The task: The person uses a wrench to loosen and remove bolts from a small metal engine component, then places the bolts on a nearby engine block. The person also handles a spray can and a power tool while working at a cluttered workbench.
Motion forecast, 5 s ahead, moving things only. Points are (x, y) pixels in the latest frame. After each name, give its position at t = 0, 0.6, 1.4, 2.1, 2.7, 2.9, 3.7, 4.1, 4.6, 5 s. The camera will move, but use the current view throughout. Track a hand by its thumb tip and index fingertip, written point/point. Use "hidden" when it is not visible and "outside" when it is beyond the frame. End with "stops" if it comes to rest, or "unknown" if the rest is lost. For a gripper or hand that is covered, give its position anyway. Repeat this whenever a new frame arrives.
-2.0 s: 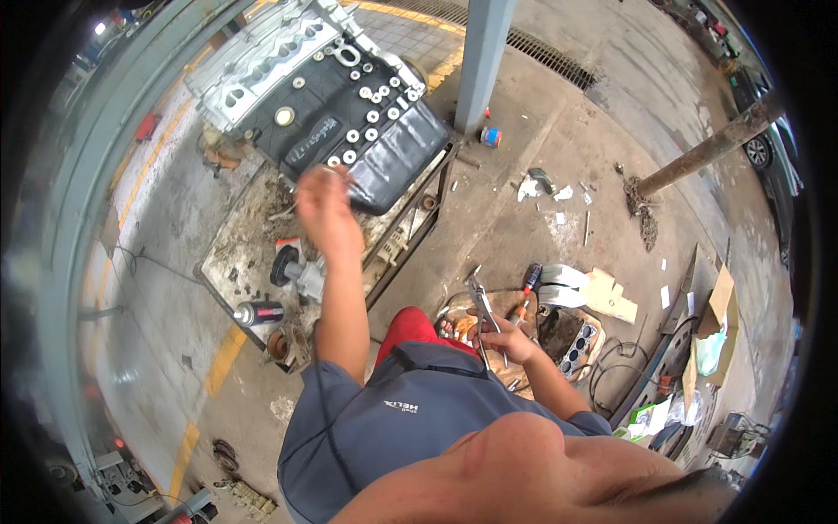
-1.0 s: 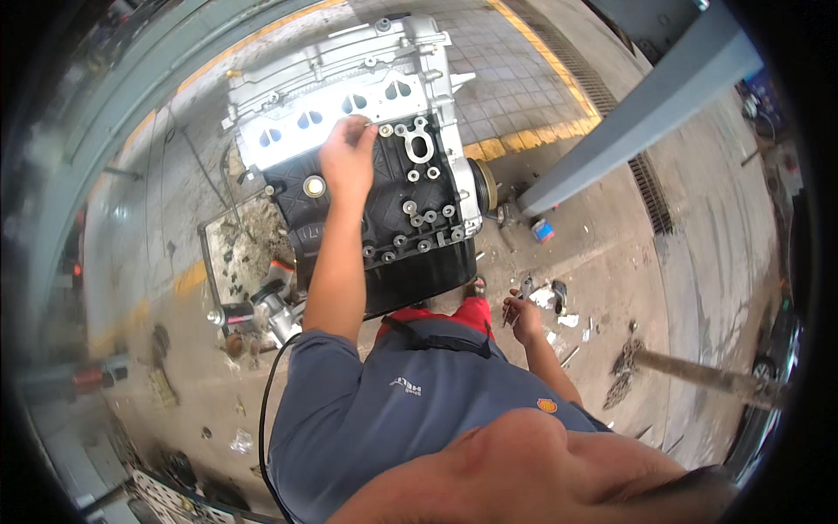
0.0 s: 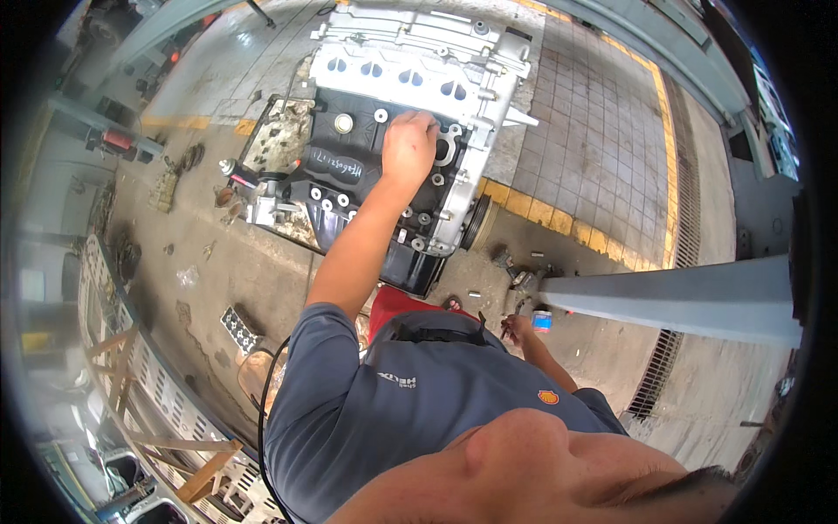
silver locking pliers: (515, 317) (509, 309) (529, 224) (503, 169) (502, 167) (501, 164) (376, 270) (354, 305) (317, 200) (318, 207)
left hand: (434, 127)/(430, 123) (432, 130)/(429, 124) (394, 192)/(391, 177) (395, 219)/(395, 206) (394, 220)/(395, 208) (396, 219)/(395, 208) (234, 212)/(219, 213) (90, 356)/(86, 351) (141, 474)/(127, 465) (142, 436)/(128, 428)
right hand: (506, 317)/(503, 319) (496, 319)/(494, 322) (504, 248)/(522, 231) (488, 196)/(506, 186) (492, 193)/(510, 198) (491, 193)/(508, 197) (379, 311)/(376, 288) (345, 312)/(341, 305) (307, 212)/(323, 190) (285, 217)/(290, 189)

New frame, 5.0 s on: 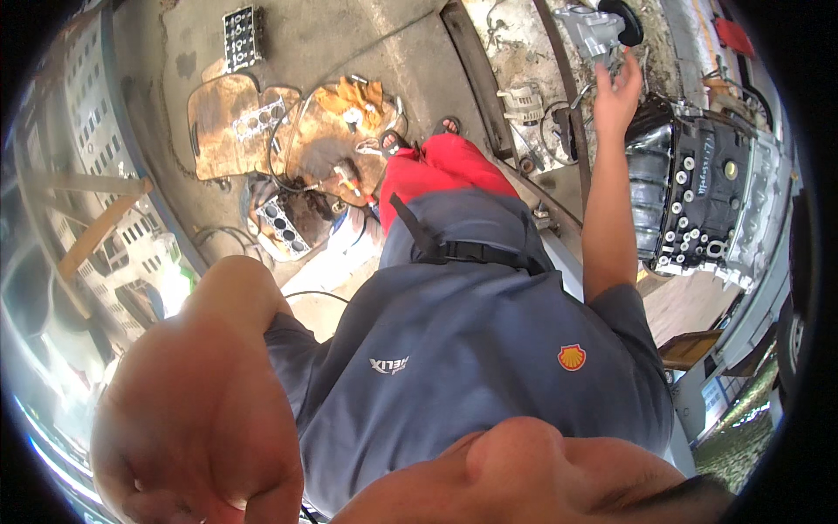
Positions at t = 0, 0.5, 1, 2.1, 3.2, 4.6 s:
dirty dark sealant tube: hidden (420, 136) (415, 152) (462, 172) (673, 160) (638, 146)
left hand: outside (378, 224)/(368, 204) (403, 245)/(404, 234) (424, 194)/(421, 187) (662, 109)/(642, 112) (569, 4)/(589, 22)
right hand: (598, 62)/(627, 55) (430, 125)/(426, 124) (412, 160)/(419, 158) (447, 178)/(444, 167) (668, 146)/(679, 138) (640, 125)/(639, 129)

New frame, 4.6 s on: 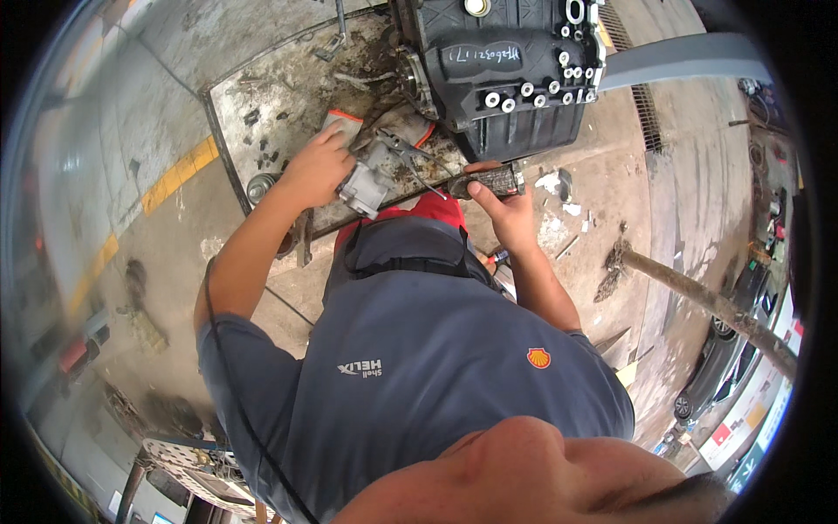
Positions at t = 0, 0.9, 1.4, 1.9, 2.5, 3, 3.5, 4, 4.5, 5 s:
aluminium water pump with black pulley: (359, 183) (359, 151) (385, 149) (390, 147) (390, 145) (392, 143) (399, 142) (405, 138) (409, 141) (394, 139)
dirty dark sealant tube: (487, 182) (487, 144) (466, 178) (455, 171) (468, 152) (474, 147) (466, 161) (440, 172) (459, 143) (489, 149)
left hand: (334, 190)/(345, 165) (377, 171)/(373, 152) (407, 187)/(369, 156) (409, 184)/(364, 151) (410, 181)/(370, 148) (408, 181)/(377, 151) (411, 178)/(383, 155) (416, 178)/(383, 156) (420, 180)/(385, 156) (394, 172)/(374, 154)
right hand: (468, 186)/(468, 170) (463, 150)/(466, 125) (426, 183)/(437, 151) (421, 171)/(430, 145) (435, 150)/(442, 127) (441, 145)/(448, 122) (438, 159)/(441, 139) (413, 171)/(416, 150) (432, 140)/(435, 121) (456, 145)/(460, 128)

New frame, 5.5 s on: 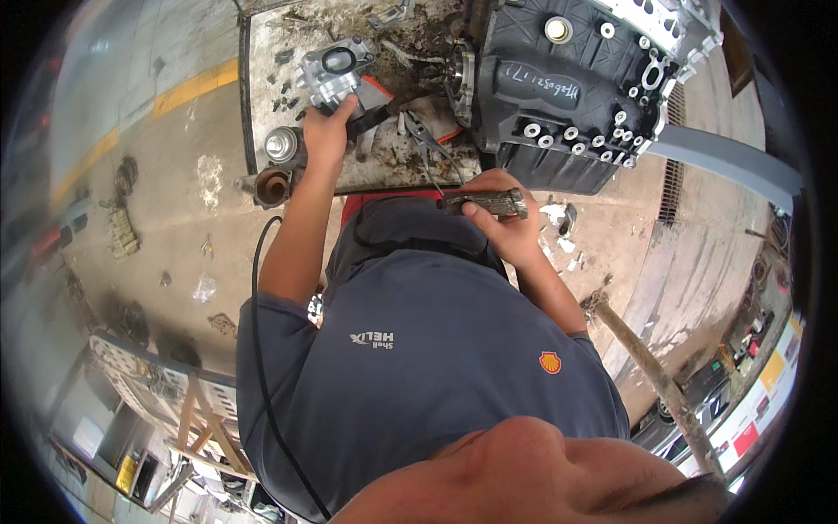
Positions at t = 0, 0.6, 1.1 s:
dirty dark sealant tube: (487, 203) (498, 201) (504, 196)
left hand: (351, 96)/(336, 106) (349, 88)/(320, 86) (401, 133)/(391, 127)
right hand: (463, 207)/(468, 190) (476, 212)/(476, 193) (484, 207)/(483, 188)

